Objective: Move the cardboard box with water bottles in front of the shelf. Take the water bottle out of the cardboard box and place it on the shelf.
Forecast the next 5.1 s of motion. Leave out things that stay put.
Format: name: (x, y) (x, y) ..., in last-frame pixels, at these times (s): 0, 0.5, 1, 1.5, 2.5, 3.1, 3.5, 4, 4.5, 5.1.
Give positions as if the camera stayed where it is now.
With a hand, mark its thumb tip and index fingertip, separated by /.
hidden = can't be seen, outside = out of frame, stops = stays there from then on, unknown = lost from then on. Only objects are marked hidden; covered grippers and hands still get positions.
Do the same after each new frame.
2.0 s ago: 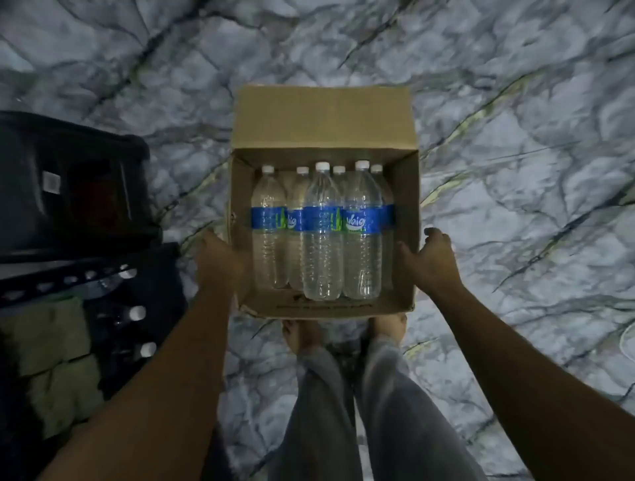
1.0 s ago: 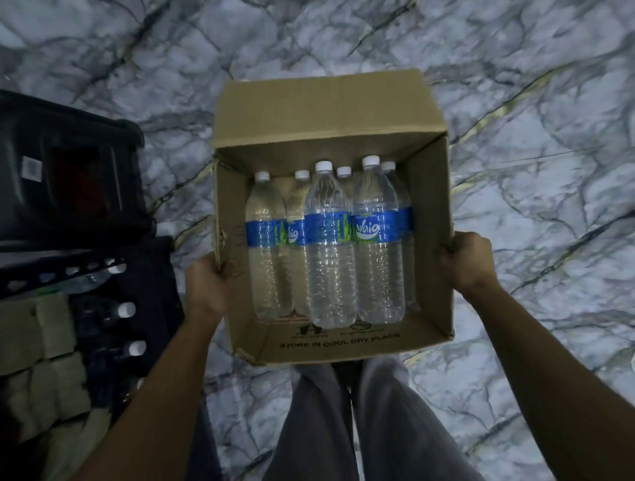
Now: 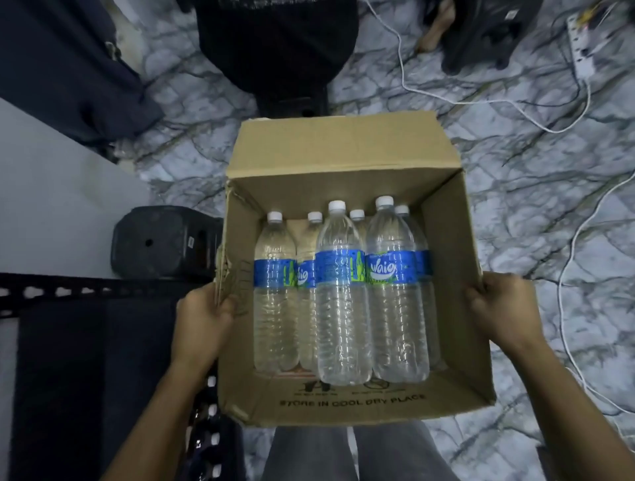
open cardboard box: (349, 278) (352, 309) (342, 293) (327, 402) outside outside outside (302, 435) stops
blue-label water bottle: (342, 293) (338, 320) (332, 312) (325, 420) outside outside outside (312, 436) (312, 439) (311, 443)
blue-label water bottle: (395, 289) (410, 313) (407, 275) (368, 325) outside outside (298, 446) (308, 407) (308, 410) (306, 421)
blue-label water bottle: (359, 233) (360, 235) (326, 205) (254, 290) outside outside (261, 451) (283, 412) stops
blue-label water bottle: (422, 280) (447, 302) (444, 255) (381, 283) outside outside (289, 429) (303, 395) stops
blue-label water bottle: (276, 291) (257, 313) (235, 330) outside outside outside outside (316, 460) stops
blue-label water bottle: (308, 290) (296, 313) (279, 319) (285, 444) outside outside outside (314, 444) stops
left hand: (230, 297)/(243, 290) (192, 315)/(204, 328) (150, 354)/(168, 345) outside outside outside outside outside outside (337, 447)/(330, 455)
right hand: (476, 291)/(492, 306) (518, 298)/(546, 320) (499, 228)/(527, 244) (413, 208)/(449, 214) outside (288, 438)/(305, 450) (298, 381)/(307, 381) (310, 359)/(317, 361) (306, 370)/(312, 362) (331, 427)/(321, 406)

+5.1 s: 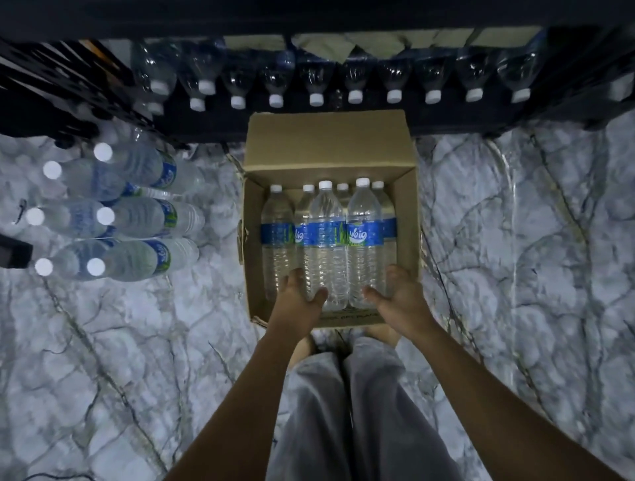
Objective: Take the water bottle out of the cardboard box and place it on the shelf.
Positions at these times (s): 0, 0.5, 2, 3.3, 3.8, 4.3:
blue-label water bottle: (326, 245) (328, 243) (194, 137) hidden hidden hidden
blue-label water bottle: (365, 243) (365, 240) (506, 106) hidden hidden hidden
left hand: (326, 288)/(304, 270) (341, 261)/(306, 241) (338, 287)/(212, 199) unknown
right hand: (362, 285)/(381, 268) (359, 268)/(388, 250) (432, 258)/(535, 146) unknown

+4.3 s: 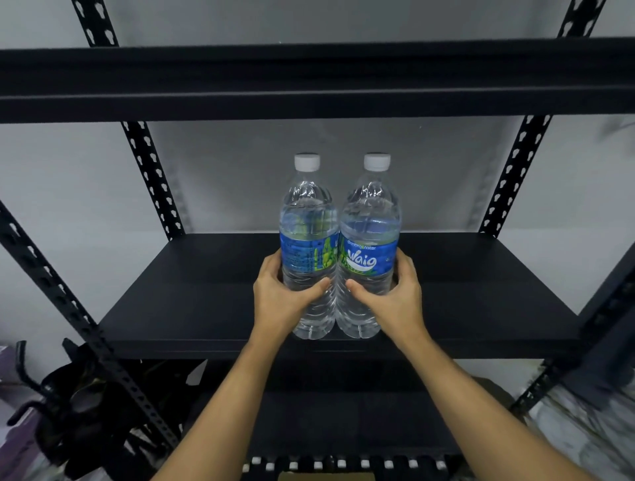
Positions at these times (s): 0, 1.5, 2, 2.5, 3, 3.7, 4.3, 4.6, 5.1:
blue-label water bottle: (310, 253) (309, 251) (309, 252) (308, 251) (308, 251) (308, 251) (326, 249) (386, 240) (436, 206)
blue-label water bottle: (369, 253) (370, 254) (370, 255) (370, 254) (370, 253) (370, 251) (387, 250) (443, 244) (480, 211)
left hand: (328, 281)/(296, 248) (337, 317)/(294, 277) (321, 317)/(287, 275) (328, 321)/(296, 282) (322, 318)/(296, 283) (323, 318)/(297, 282) (344, 312)/(318, 282) (399, 303)/(372, 272) (452, 258)/(434, 237)
right hand: (347, 284)/(381, 243) (343, 322)/(375, 282) (344, 322)/(375, 282) (344, 321)/(376, 282) (348, 322)/(377, 283) (350, 317)/(376, 281) (367, 314)/(392, 278) (426, 305)/(445, 277) (465, 263)/(483, 241)

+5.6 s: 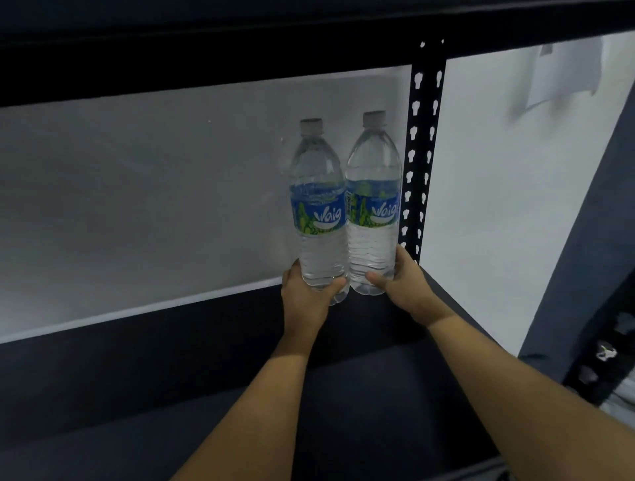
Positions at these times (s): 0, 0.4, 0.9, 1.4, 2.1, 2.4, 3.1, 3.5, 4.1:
blue-label water bottle: (319, 213) (250, 249) stops
blue-label water bottle: (373, 206) (340, 239) stops
left hand: (350, 280)/(320, 262) (334, 313)/(312, 286) (303, 442)/(289, 409) outside outside outside outside outside outside
right hand: (362, 275)/(377, 245) (381, 298)/(386, 277) (382, 411)/(390, 389) outside outside outside outside outside outside

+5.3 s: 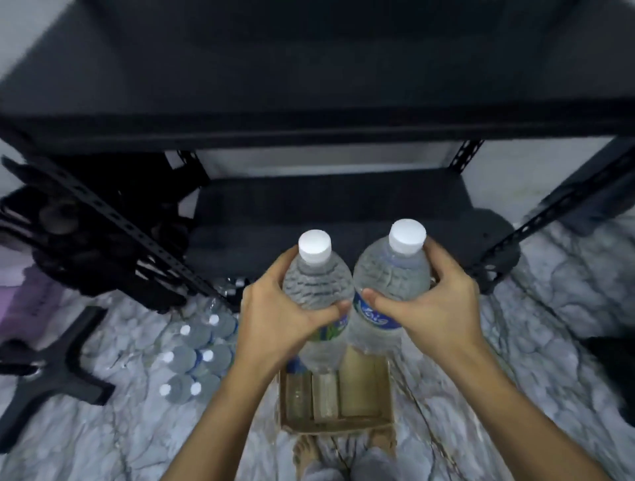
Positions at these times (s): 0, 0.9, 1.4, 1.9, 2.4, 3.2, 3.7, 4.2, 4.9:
blue-label water bottle: (319, 305) hidden outside outside outside outside outside outside outside
blue-label water bottle: (389, 293) hidden outside outside outside outside outside outside outside
left hand: (348, 304)/(310, 253) outside outside outside (370, 34)/outside (357, 50)/outside (353, 56)/(295, 3) (350, 70)/(303, 13) (348, 65)/(292, 6)

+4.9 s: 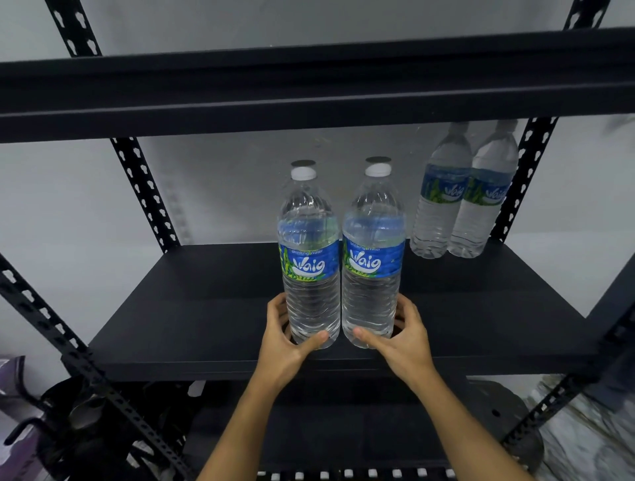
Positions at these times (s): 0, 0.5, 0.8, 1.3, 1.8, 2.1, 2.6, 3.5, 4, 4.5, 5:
blue-label water bottle: (310, 262) (309, 261) (309, 261) (309, 262) (304, 243) (300, 219) (302, 193) (303, 199) hidden hidden hidden
blue-label water bottle: (373, 260) (372, 258) (371, 257) (372, 258) (359, 240) (345, 216) (341, 192) (344, 197) hidden hidden hidden
left hand: (329, 338)/(295, 295) (327, 338)/(294, 295) (326, 338)/(295, 296) (328, 336)/(296, 297) (321, 311)/(294, 280) (316, 283)/(297, 257) (315, 251)/(297, 233) (312, 325)/(304, 316) outside outside outside
right hand: (352, 334)/(384, 292) (352, 331)/(388, 292) (361, 329)/(380, 293) (360, 332)/(384, 292) (348, 308)/(372, 273) (340, 279)/(356, 254) (337, 250)/(349, 230) (353, 331)/(359, 322) outside outside outside

